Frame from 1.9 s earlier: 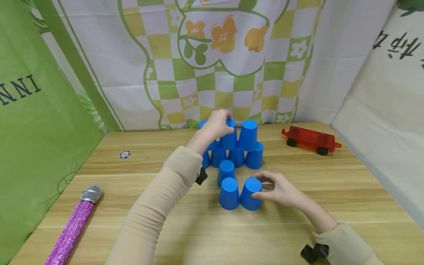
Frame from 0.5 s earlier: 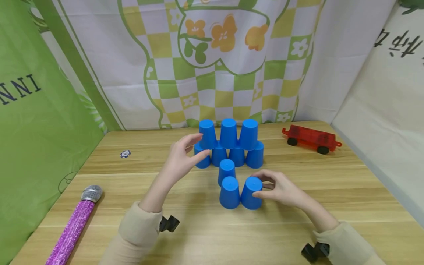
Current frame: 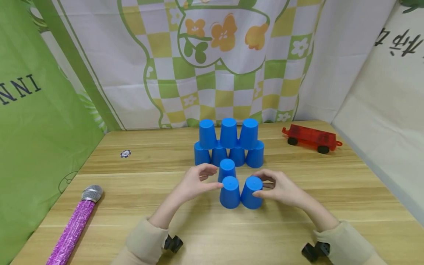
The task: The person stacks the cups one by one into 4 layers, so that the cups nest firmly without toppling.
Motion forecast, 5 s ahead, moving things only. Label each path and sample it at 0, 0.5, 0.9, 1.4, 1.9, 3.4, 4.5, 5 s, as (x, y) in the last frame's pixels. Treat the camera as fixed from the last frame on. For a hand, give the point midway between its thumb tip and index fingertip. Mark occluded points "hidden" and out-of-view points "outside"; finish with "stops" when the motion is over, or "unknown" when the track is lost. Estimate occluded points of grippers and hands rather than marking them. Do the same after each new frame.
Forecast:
blue plastic cup: (230, 192) (230, 192) (230, 193) (230, 192) (220, 181) (205, 114) (215, 110) (216, 110)
blue plastic cup: (252, 192) (252, 192) (252, 193) (252, 192) (255, 187) (251, 110) (241, 110) (241, 110)
left hand: (223, 175) (232, 184) (234, 184) (233, 182) (221, 170) (206, 103) (217, 99) (219, 99)
right hand: (254, 184) (254, 184) (254, 184) (254, 184) (258, 175) (257, 98) (244, 99) (243, 99)

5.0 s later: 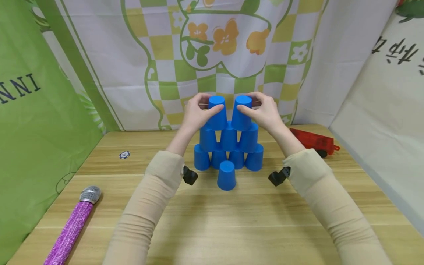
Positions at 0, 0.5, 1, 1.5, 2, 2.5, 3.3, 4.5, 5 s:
blue plastic cup: (227, 176) (227, 176) (227, 176) (227, 176) (227, 176) (227, 176) (225, 175) (227, 165) (244, 139)
left hand: (220, 102) (220, 102) (216, 103) (198, 111) (191, 130) (195, 142) (203, 148) stops
right hand: (245, 102) (244, 102) (246, 101) (255, 103) (266, 119) (252, 141) (229, 164) (232, 156) (251, 128)

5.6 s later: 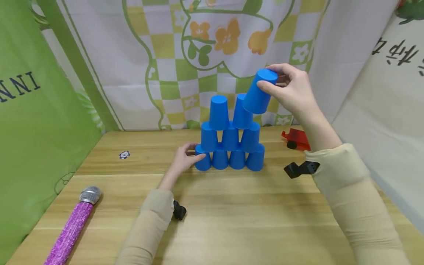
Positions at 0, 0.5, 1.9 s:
blue plastic cup: (260, 91) (240, 77) (233, 84)
right hand: (264, 77) (243, 62) (235, 70)

